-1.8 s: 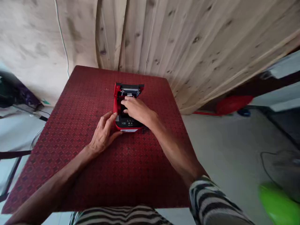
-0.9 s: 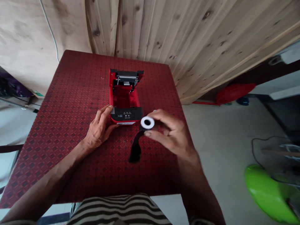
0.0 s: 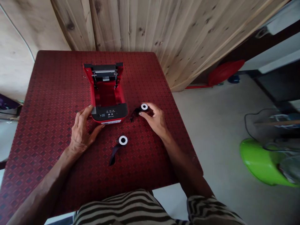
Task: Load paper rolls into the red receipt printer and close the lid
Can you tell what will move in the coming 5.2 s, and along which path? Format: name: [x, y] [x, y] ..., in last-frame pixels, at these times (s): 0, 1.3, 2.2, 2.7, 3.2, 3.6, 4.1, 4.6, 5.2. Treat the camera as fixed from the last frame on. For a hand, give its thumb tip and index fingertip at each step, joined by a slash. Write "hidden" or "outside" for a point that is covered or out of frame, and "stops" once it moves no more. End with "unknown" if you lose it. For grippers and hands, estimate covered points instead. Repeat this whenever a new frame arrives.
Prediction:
hinged lid of red and black receipt printer: [104, 72] [104, 72] [106, 73] [107, 91] [107, 92] [104, 74] stops
black paper roll with white end: [143, 108] [107, 101] [107, 102] hidden hidden hidden hidden [107, 101] [107, 101]
left hand: [103, 125]/[92, 106] [103, 126]/[91, 107] [93, 73]/[87, 55] [107, 122]/[103, 102] [109, 127]/[102, 103] [102, 125]/[96, 111] [101, 124]/[96, 109] [103, 123]/[96, 113] [104, 127]/[91, 108]
right hand: [140, 112]/[141, 105] [111, 96]/[106, 99] [112, 106]/[107, 110] [112, 110]/[107, 111] [116, 113]/[110, 107] [127, 120]/[126, 123] [127, 119]/[126, 121] [126, 120]/[125, 122] [109, 99]/[106, 101]

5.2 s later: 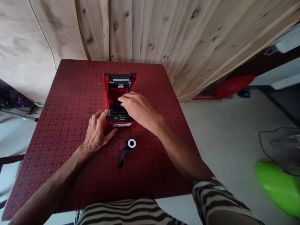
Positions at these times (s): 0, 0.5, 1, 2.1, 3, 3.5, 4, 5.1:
hinged lid of red and black receipt printer: [120, 81] [120, 81] [120, 81] [120, 81] [120, 81] [120, 81] [123, 93] [121, 98]
black paper roll with white end: [131, 144] [131, 144] [131, 144] [140, 137] [121, 105] [117, 109] hidden hidden
black paper roll with white end: [118, 105] [118, 103] [156, 108] [155, 113] stops
left hand: [115, 128]/[107, 110] [114, 128]/[108, 111] [115, 127]/[109, 110] [116, 128]/[110, 110] [115, 128]/[108, 111] [107, 115]/[97, 91] [115, 104]/[117, 98] [117, 126]/[111, 109]
right hand: [122, 103]/[119, 105] [119, 104]/[116, 104] [154, 112]/[156, 107] [139, 140]/[134, 132] [120, 103]/[119, 106] [127, 116]/[121, 115] [131, 116]/[124, 119] [139, 127]/[141, 117]

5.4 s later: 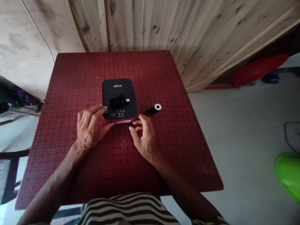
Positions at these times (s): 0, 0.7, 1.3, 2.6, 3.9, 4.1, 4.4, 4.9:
black paper roll with white end: hidden hidden [117, 100] [114, 95] [131, 145] stops
black paper roll with white end: [157, 108] [157, 108] [157, 108] [157, 108] [157, 108] [157, 108] [128, 103] [117, 99]
left hand: [113, 123]/[107, 109] [113, 120]/[108, 112] [114, 124]/[103, 106] [116, 127]/[102, 106] stops
right hand: [132, 127]/[135, 114] [133, 127]/[136, 114] [125, 99]/[120, 102] [117, 97]/[112, 94] [154, 115]/[162, 102] [153, 113]/[154, 106] [136, 109]/[126, 98] [121, 97]/[115, 98]

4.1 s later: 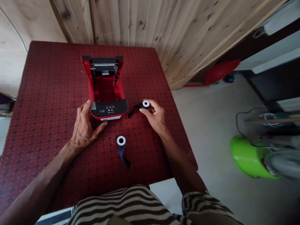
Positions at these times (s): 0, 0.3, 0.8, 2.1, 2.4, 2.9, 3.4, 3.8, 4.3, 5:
hinged lid of red and black receipt printer: [103, 66] [103, 66] [103, 66] [109, 75] [106, 87] [107, 88] [105, 68] stops
black paper roll with white end: [145, 104] [111, 100] [101, 95] [105, 96] hidden hidden hidden hidden [109, 97] [104, 95]
left hand: [108, 125]/[90, 101] [107, 125]/[89, 102] [106, 124]/[90, 102] [94, 71]/[102, 70] [105, 121]/[103, 94] [109, 125]/[105, 98] [102, 123]/[97, 108] [101, 121]/[97, 107] [102, 119]/[97, 107] [104, 122]/[92, 105]
right hand: [142, 109]/[143, 102] [126, 105]/[116, 93] [110, 93]/[104, 95] [114, 104]/[109, 108] [113, 106]/[109, 111] [111, 107]/[107, 111] [127, 116]/[125, 117] [127, 116]/[125, 115] [127, 117]/[125, 116] [107, 93]/[105, 95]

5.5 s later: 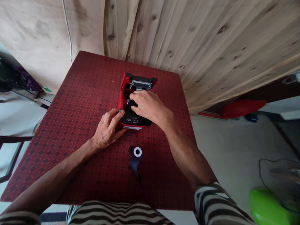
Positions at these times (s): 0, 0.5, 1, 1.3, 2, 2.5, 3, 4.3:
hinged lid of red and black receipt printer: [140, 83] [140, 83] [140, 83] [140, 83] [140, 83] [140, 83] [140, 83] [136, 98]
black paper roll with white end: [137, 152] [137, 152] [137, 152] [137, 152] [143, 107] [132, 106] [134, 108] hidden
black paper roll with white end: [131, 103] [170, 112] [164, 122] stops
left hand: [125, 128]/[124, 112] [125, 127]/[125, 111] [127, 128]/[125, 111] [128, 131]/[123, 111] [126, 128]/[125, 111] [125, 128]/[125, 111] [128, 132]/[121, 108] [133, 133]/[135, 108]
right hand: [132, 105]/[130, 104] [164, 118]/[168, 111] [157, 124]/[165, 121] [155, 145]/[155, 140] [147, 114]/[141, 104] [139, 103]/[132, 104] [141, 108]/[129, 108] [139, 124]/[138, 115]

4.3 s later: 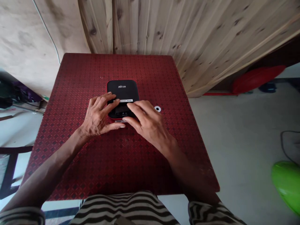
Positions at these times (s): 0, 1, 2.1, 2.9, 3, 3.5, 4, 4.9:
hinged lid of red and black receipt printer: [122, 91] [121, 74] stops
black paper roll with white end: hidden hidden [120, 100] [118, 94] [118, 94] [135, 142] stops
black paper roll with white end: [157, 109] [157, 109] [157, 109] [157, 109] [157, 109] [157, 109] [157, 109] [119, 97]
left hand: [123, 126]/[120, 102] [116, 122]/[112, 106] [120, 122]/[105, 102] [119, 122]/[107, 103] [119, 123]/[106, 103] [121, 124]/[108, 103] [122, 126]/[108, 102] [120, 123]/[107, 103]
right hand: [125, 117]/[123, 108] [131, 130]/[142, 113] [125, 96]/[122, 100] [121, 95]/[119, 93] [124, 95]/[120, 93] [134, 146]/[132, 138] [157, 119]/[164, 107] [124, 98]/[121, 99]

